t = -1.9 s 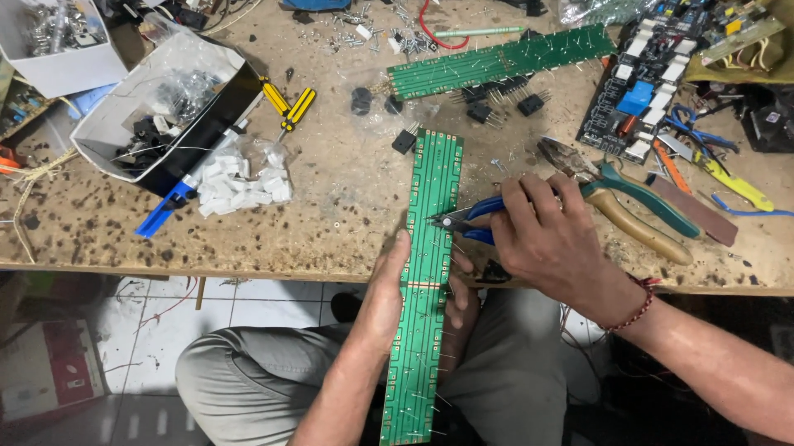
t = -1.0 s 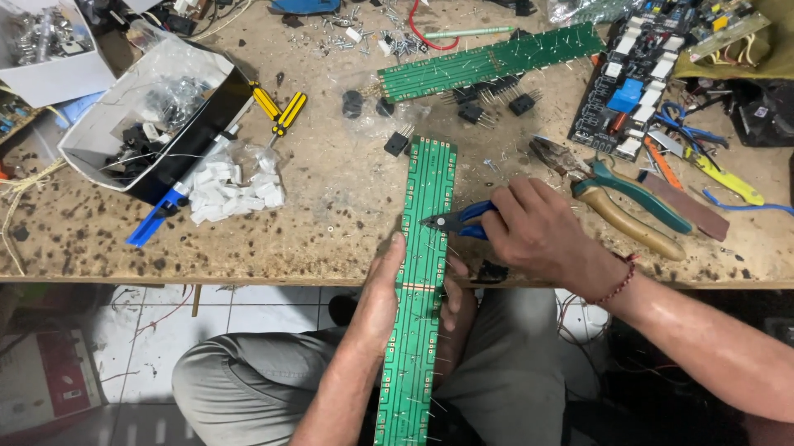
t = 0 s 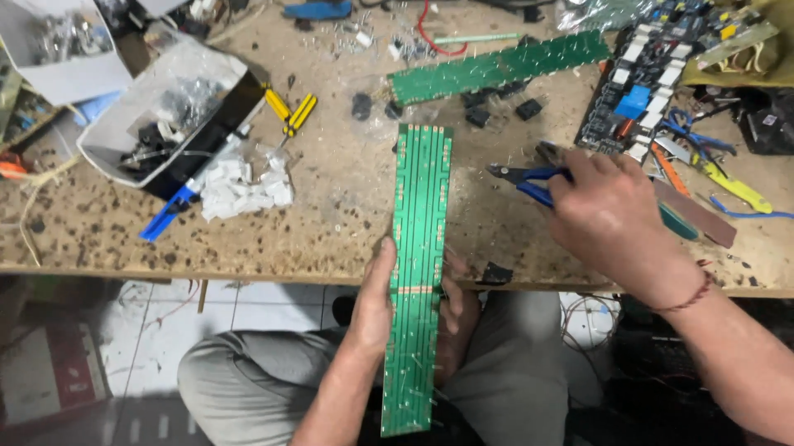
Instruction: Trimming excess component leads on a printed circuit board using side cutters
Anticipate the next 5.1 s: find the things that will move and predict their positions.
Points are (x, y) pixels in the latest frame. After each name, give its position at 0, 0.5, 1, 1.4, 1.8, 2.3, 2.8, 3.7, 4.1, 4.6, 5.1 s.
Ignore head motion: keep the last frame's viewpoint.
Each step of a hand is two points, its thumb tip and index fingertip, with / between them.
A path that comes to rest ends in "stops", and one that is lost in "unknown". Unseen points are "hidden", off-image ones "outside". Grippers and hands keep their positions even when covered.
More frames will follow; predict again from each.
blue-handled side cutters: (533, 182) (488, 247) (476, 242) (476, 246) (506, 217) (500, 220) (493, 236) (514, 193) (491, 226) (478, 237) (481, 237)
left hand: (388, 241)/(455, 260) (402, 244)/(458, 253) (394, 234)/(457, 260) (398, 237)/(463, 265) (394, 239)/(455, 257) (380, 228)/(447, 224) (381, 226)/(463, 248) (386, 225)/(448, 226) (385, 223)/(456, 241) (390, 227)/(465, 251) (407, 232)/(463, 258)
right hand: (550, 188)/(567, 194) (485, 267)/(514, 257) (493, 248)/(513, 243) (494, 234)/(515, 250) (488, 232)/(511, 228) (508, 228)/(531, 224) (488, 234)/(516, 235) (538, 188)/(539, 193) (516, 229)/(522, 227) (508, 228)/(515, 235) (514, 219)/(522, 233)

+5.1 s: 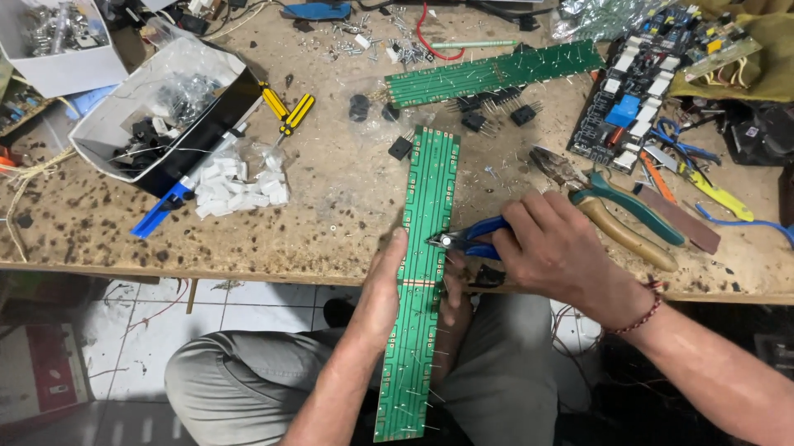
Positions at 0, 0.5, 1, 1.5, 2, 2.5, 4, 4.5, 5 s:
long green circuit board: (419, 284) (422, 289) (425, 291) (427, 292) (427, 284) (419, 281) (420, 274) (415, 268) (422, 271)
blue-handled side cutters: (475, 239) (477, 241) (480, 242) (481, 246) (483, 236) (522, 195) (488, 245) (504, 227) (470, 239)
left hand: (403, 233)/(457, 259) (403, 229)/(473, 272) (415, 233)/(477, 281) (417, 234)/(478, 280) (417, 221)/(474, 256) (397, 228)/(458, 239) (394, 220)/(457, 230) (383, 214)/(446, 223) (396, 228)/(452, 235)
right hand: (508, 221)/(515, 236) (499, 217)/(511, 230) (501, 225)/(515, 236) (501, 229)/(515, 238) (497, 227)/(513, 237) (510, 205)/(529, 223) (489, 237)/(513, 247) (489, 232)/(510, 234) (501, 234)/(508, 237)

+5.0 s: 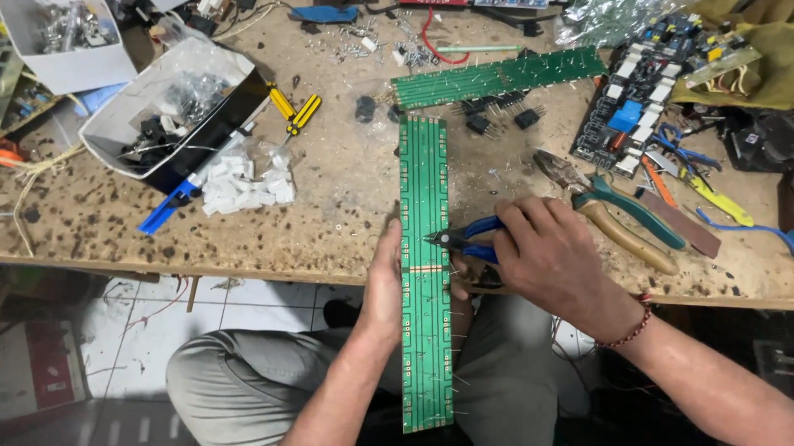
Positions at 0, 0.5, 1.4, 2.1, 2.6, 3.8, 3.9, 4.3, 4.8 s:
long green circuit board: (426, 270) (427, 272) (428, 276) (433, 283) (433, 285) (431, 261) (430, 260) (429, 259) (409, 254)
blue-handled side cutters: (474, 239) (475, 242) (476, 247) (480, 256) (482, 263) (477, 228) (476, 226) (493, 225) (500, 213)
left hand: (400, 227)/(456, 235) (400, 224)/(455, 239) (411, 219)/(459, 237) (411, 229)/(465, 259) (416, 238)/(460, 260) (415, 204)/(432, 213) (411, 205)/(453, 224) (399, 211)/(458, 230) (363, 226)/(435, 222)
right hand: (504, 234)/(511, 237) (506, 228)/(512, 239) (488, 229)/(507, 240) (515, 240)/(517, 254) (524, 248)/(521, 268) (515, 226)/(511, 227) (511, 219)/(511, 224) (511, 245)/(520, 223) (497, 235)/(511, 230)

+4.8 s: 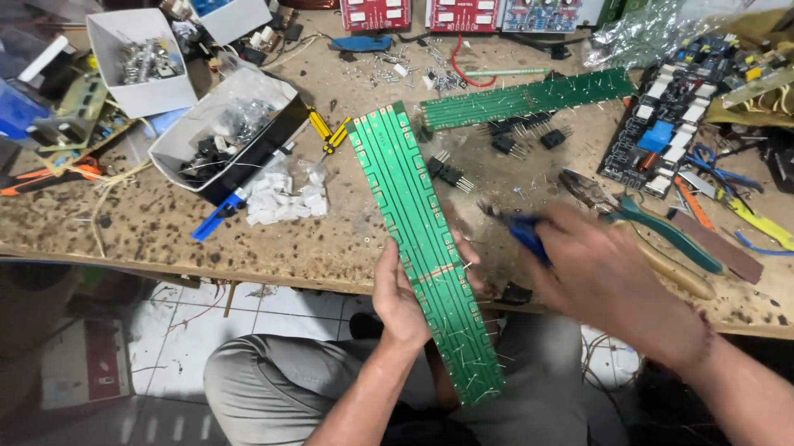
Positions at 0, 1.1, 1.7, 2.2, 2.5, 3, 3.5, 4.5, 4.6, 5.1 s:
long green circuit board: (434, 268) (434, 261) (437, 263) (442, 254) (444, 252) (445, 249) (439, 239) (428, 234) (430, 233) (445, 241)
blue-handled side cutters: (526, 232) (514, 259) (510, 262) (510, 260) (505, 245) (493, 244) (523, 225) (508, 254) (509, 252) (514, 247)
left hand: (392, 240)/(461, 238) (395, 218)/(445, 214) (409, 221)/(459, 219) (418, 209)/(458, 212) (418, 210)/(459, 214) (420, 206)/(457, 213) (411, 198)/(454, 202) (388, 202)/(444, 185) (388, 202)/(444, 183) (419, 197)/(468, 195)
right hand: (522, 253)/(537, 248) (534, 250)/(550, 261) (536, 246)/(546, 269) (514, 265)/(534, 264) (526, 246)/(534, 241) (520, 234)/(528, 243) (523, 244)/(535, 242) (504, 270)/(515, 261) (501, 267)/(517, 259) (523, 241)/(546, 249)

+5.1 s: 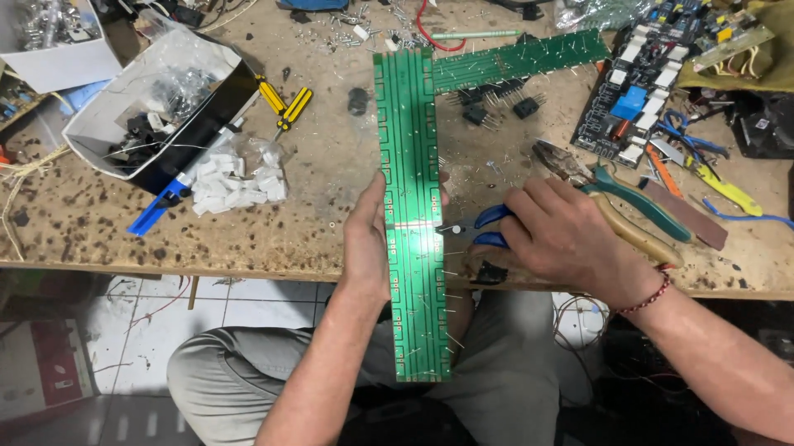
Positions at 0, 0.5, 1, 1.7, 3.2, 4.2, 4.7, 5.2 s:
long green circuit board: (414, 223) (405, 215) (410, 218) (425, 216) (424, 226) stops
blue-handled side cutters: (488, 227) (498, 194) (478, 221) (480, 237) (494, 217) (480, 238) (476, 242) (494, 206)
left hand: (384, 176)/(437, 172) (376, 171)/(425, 170) (379, 174)/(429, 173) (400, 184)/(407, 180) (381, 184)/(408, 182) (392, 171)/(418, 165) (395, 183)/(406, 178) (396, 178)/(407, 176)
right hand: (497, 219)/(520, 227) (491, 212)/(520, 202) (484, 234)/(510, 220) (481, 254)/(518, 247) (500, 234)/(522, 219) (484, 250)/(514, 237) (492, 237)/(520, 253) (488, 223)/(522, 210)

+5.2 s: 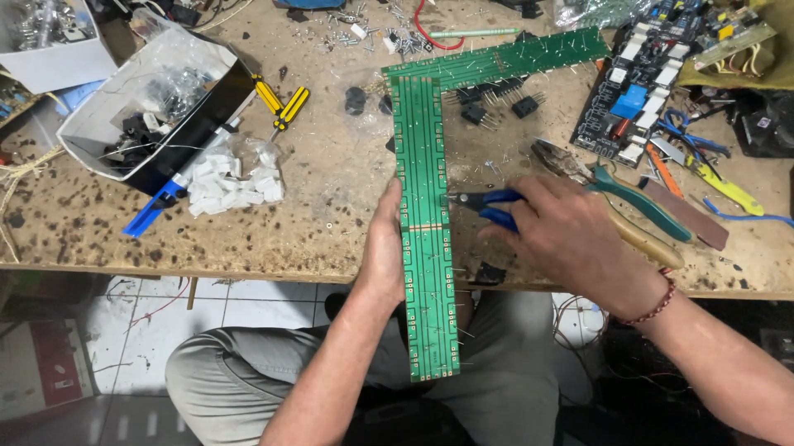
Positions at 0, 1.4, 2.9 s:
long green circuit board: (426, 228) (433, 238) (438, 239)
blue-handled side cutters: (494, 206) (477, 214) (479, 210)
left hand: (394, 177)/(406, 174) (408, 180)/(408, 180) (416, 185)/(412, 189)
right hand: (487, 222)/(522, 210) (526, 207)/(527, 218) (513, 199)/(520, 217)

